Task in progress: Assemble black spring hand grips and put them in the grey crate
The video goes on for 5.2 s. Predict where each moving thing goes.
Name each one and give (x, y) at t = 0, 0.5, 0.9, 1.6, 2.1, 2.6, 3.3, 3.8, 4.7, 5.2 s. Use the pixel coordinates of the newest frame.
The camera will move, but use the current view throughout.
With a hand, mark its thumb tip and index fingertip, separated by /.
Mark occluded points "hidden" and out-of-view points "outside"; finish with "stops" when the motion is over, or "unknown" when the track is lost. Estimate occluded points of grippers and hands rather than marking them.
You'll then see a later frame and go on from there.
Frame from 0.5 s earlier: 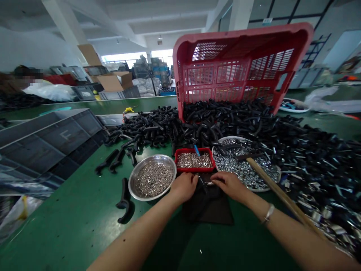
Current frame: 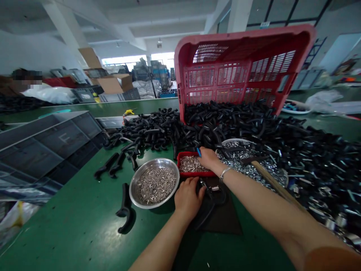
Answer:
blue-handled pick tool: (199, 152) (225, 178) (229, 181) (219, 182) (222, 152) (205, 156) (186, 162) stops
black spring hand grip: (209, 198) (203, 197) (203, 197) (200, 199) (194, 207) (194, 207) (194, 207) (194, 207) (206, 197) (207, 198)
left hand: (204, 186)/(199, 177) (202, 185)/(198, 178) (202, 185)/(198, 178) (201, 186)/(198, 178) (182, 180)/(181, 178) (163, 179)/(163, 178) (161, 174)/(160, 175) (166, 173)/(166, 173) (201, 189)/(200, 187) (202, 189)/(200, 188)
right hand: (200, 156)/(200, 153) (217, 179)/(221, 176) (220, 182)/(227, 178) (211, 181)/(215, 180) (213, 155)/(217, 153) (173, 173)/(176, 171) (168, 176)/(168, 177) (183, 171)/(184, 173) (221, 186)/(216, 182) (221, 187)/(216, 183)

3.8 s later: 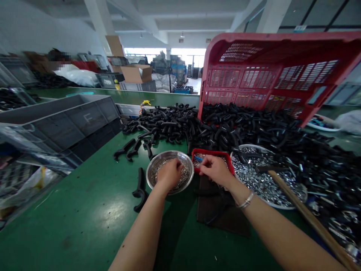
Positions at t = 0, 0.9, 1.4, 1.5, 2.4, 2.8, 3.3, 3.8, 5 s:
black spring hand grip: (217, 200) (224, 195) (224, 196) (224, 196) (219, 208) (219, 208) (219, 195) (218, 195) (226, 197)
left hand: (183, 166)/(181, 166) (217, 187)/(215, 185) (217, 187)/(214, 186) (217, 187)/(214, 186) (227, 190)/(223, 197) (228, 188)/(225, 196) (214, 182)/(215, 183) (212, 186)/(213, 186) (222, 190)/(223, 190)
right hand: (201, 166)/(201, 168) (237, 188)/(231, 183) (237, 190)/(231, 184) (238, 190)/(231, 184) (227, 191)/(222, 189) (228, 190)/(226, 192) (227, 192)/(225, 192) (228, 196)/(223, 194) (237, 212)/(227, 197)

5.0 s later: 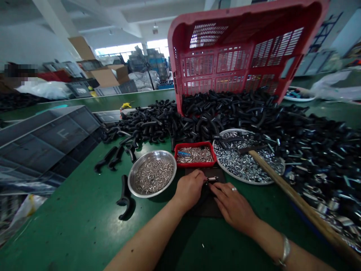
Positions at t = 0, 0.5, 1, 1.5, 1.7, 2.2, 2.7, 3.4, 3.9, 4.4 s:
wooden-handled hammer: (285, 187) (285, 187) (281, 178) (259, 205) (263, 206) (282, 194) (263, 199) (238, 207) hidden hidden
black spring hand grip: (208, 186) (207, 185) (208, 186) (209, 185) (209, 188) (209, 185) (209, 186) (206, 186) (205, 185) (93, 211)
left hand: (203, 181)/(206, 179) (202, 186)/(207, 180) (208, 206)/(209, 185) (204, 204)/(208, 185) (203, 204)/(208, 185) (202, 202)/(208, 184) (201, 203)/(208, 184) (201, 200)/(195, 177) (202, 203)/(195, 177) (98, 226)/(88, 215)
right hand: (219, 198)/(209, 186) (252, 191)/(248, 175) (296, 191)/(292, 180) (290, 237)/(273, 206) (295, 237)/(279, 207) (301, 241)/(291, 207) unknown

